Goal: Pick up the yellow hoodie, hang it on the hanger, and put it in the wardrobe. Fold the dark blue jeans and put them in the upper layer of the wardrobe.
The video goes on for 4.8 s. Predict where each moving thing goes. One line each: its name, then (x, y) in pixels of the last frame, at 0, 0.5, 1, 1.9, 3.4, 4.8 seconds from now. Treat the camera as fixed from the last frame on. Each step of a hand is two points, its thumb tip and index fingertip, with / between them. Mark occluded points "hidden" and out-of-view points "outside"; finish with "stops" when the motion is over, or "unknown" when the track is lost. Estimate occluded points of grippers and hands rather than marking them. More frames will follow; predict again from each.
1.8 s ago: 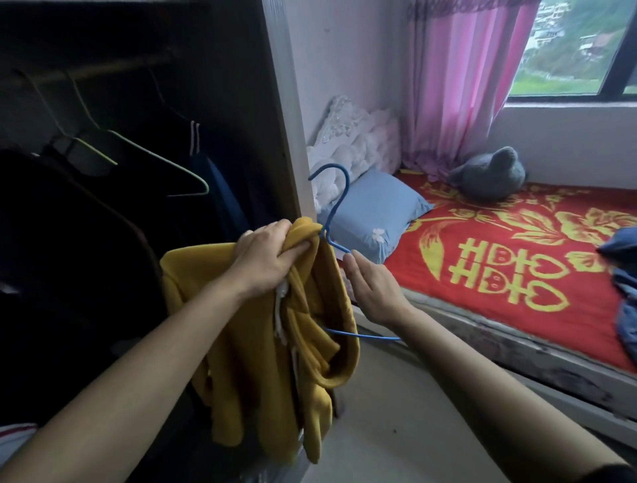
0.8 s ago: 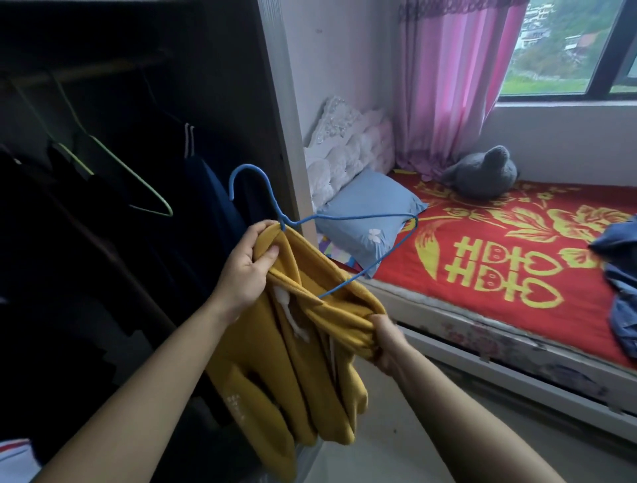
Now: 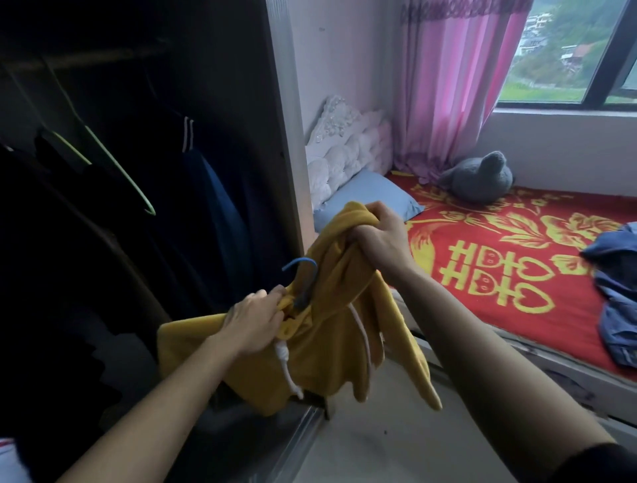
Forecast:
yellow hoodie: (318, 334) (303, 359) (296, 359) (233, 371) (63, 283) hidden
blue wire hanger: (304, 297) (313, 262) (315, 247) (162, 231) outside hidden
left hand: (283, 307)/(288, 292) (279, 267)/(280, 264) (222, 255)/(215, 252) (76, 251)/(106, 285) outside (581, 325)/(562, 285)
right hand: (352, 230)/(353, 217) (325, 271)/(329, 263) (332, 255)/(320, 238) (168, 245)/(169, 254) outside outside

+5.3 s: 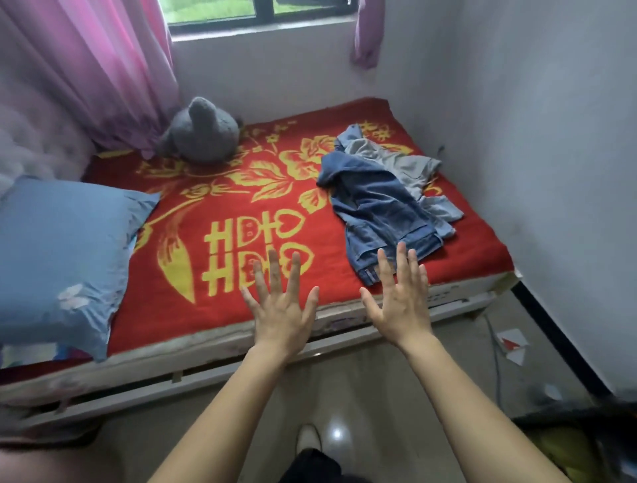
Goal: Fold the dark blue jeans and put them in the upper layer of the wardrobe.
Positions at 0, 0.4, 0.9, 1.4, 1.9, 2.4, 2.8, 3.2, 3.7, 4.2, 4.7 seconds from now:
dark blue jeans: (378, 211) (378, 211) (378, 211) (381, 226) (360, 194) (308, 131) (289, 88) (274, 113) (247, 101) (213, 24) (284, 216)
left hand: (317, 289)/(295, 253) (354, 221)/(337, 196) (379, 241)/(353, 240) (371, 270)/(366, 276) (324, 228)/(321, 237) (248, 111)/(248, 113) outside outside outside outside (247, 239)/(241, 240)
right hand: (363, 292)/(384, 251) (403, 231)/(420, 209) (421, 225)/(430, 211) (420, 237)/(439, 234) (370, 208)/(374, 214) (352, 61)/(349, 67) outside outside outside outside (332, 208)/(333, 202)

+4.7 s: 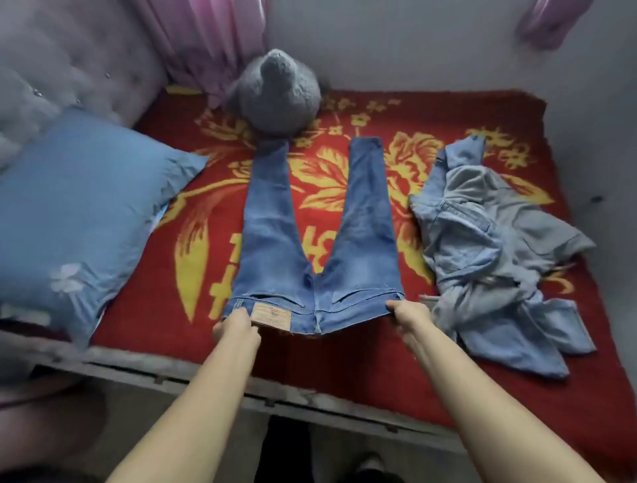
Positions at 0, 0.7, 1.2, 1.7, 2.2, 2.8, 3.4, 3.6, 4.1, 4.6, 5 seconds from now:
dark blue jeans: (317, 277) (320, 323) (324, 324) (324, 324) (325, 313) (286, 305) (280, 313) (284, 317) (290, 312) (290, 287) (293, 290)
left hand: (248, 311)/(239, 310) (265, 407)/(256, 413) (354, 390)/(349, 372) (404, 376)/(388, 372) (387, 377)/(383, 372) (262, 381)/(257, 381) (255, 386)/(250, 386) (256, 392)/(252, 392) (262, 400)/(259, 392) (276, 308)/(270, 304) (281, 289)/(282, 289)
right hand: (384, 310)/(388, 305) (378, 401)/(392, 403) (395, 340)/(410, 334) (399, 321)/(396, 318) (389, 313)/(390, 315) (257, 311)/(260, 300) (293, 313)/(316, 303) (306, 336)/(319, 340) (316, 361)/(332, 352) (309, 275)/(306, 277) (300, 248)/(302, 250)

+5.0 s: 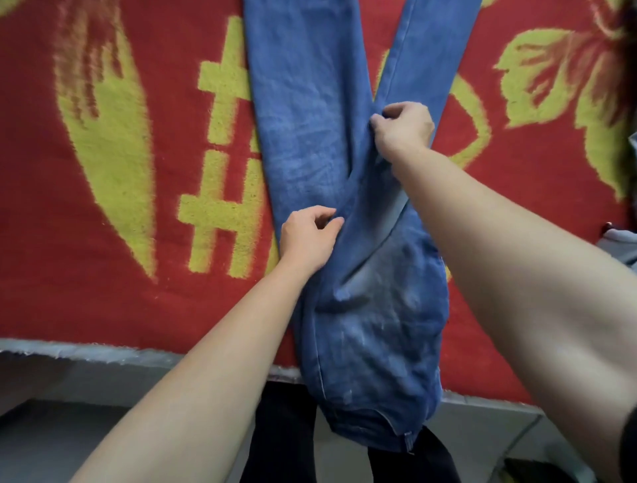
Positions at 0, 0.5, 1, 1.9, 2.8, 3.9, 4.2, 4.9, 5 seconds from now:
dark blue jeans: (353, 209) (321, 205) (331, 197) (326, 118) (318, 93) (337, 205) (357, 267) (372, 340) (383, 354)
left hand: (339, 216)/(338, 213) (273, 224)/(271, 227) (272, 221)/(272, 218) (288, 72)/(251, 24) (269, 58)/(241, 29) (324, 325)/(288, 295) (344, 395)/(289, 378) (355, 438)/(338, 419) (375, 454)/(354, 427)
right hand: (375, 115)/(378, 121) (282, 142)/(266, 129) (317, 152)/(326, 108) outside outside (382, 301)/(396, 265) (398, 372)/(443, 332) (410, 425)/(404, 413) (435, 439)/(416, 428)

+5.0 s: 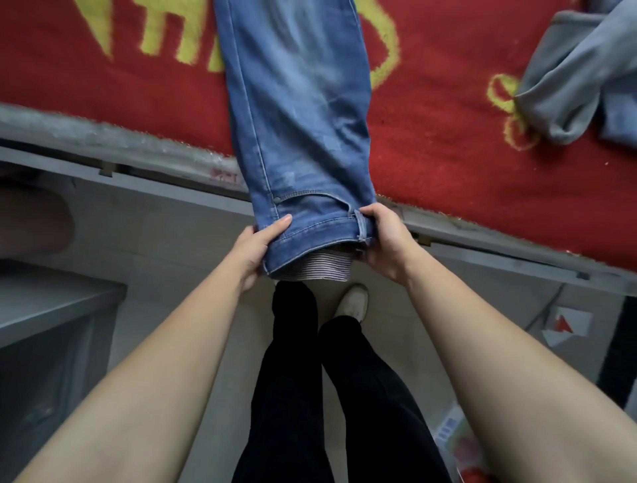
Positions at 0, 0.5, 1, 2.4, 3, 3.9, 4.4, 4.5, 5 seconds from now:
dark blue jeans: (304, 115) (309, 78) (304, 41) (306, 76) (305, 70) (288, 49) (284, 20) (285, 21) (291, 30)
left hand: (294, 221)/(287, 222) (285, 237)/(287, 241) (300, 263)/(296, 267) (273, 67)/(239, 65) (281, 175)/(283, 111) (233, 87)/(227, 62) outside outside outside
right hand: (353, 212)/(340, 212) (356, 214)/(361, 227) (389, 217)/(406, 222) (347, 49)/(375, 59) (348, 136)/(332, 99) (341, 55)/(318, 36) outside outside outside

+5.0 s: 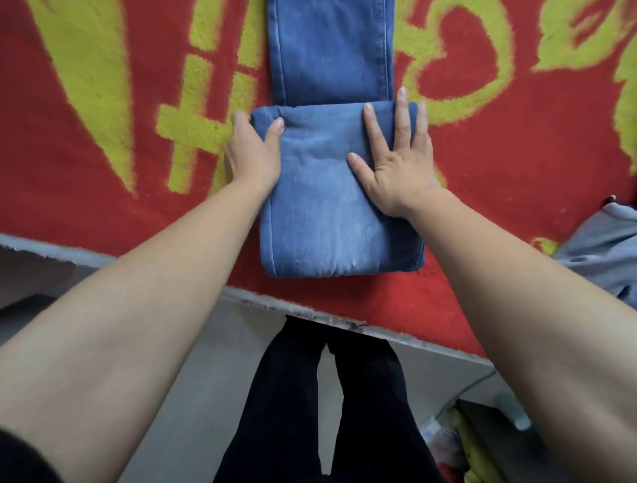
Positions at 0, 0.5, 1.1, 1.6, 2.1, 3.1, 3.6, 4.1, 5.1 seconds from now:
dark blue jeans: (336, 179) (338, 176) (343, 190) (351, 155) (344, 205) (353, 251) (218, 309) hidden hidden
left hand: (278, 119)/(254, 120) (320, 151)/(296, 106) outside outside (306, 268)/(321, 247) (317, 230)/(309, 210) (192, 385)/(152, 288) unknown
right hand: (354, 154)/(372, 107) (356, 160)/(372, 114) outside outside (397, 281)/(381, 258) (383, 221)/(369, 182) (327, 321)/(250, 206) unknown

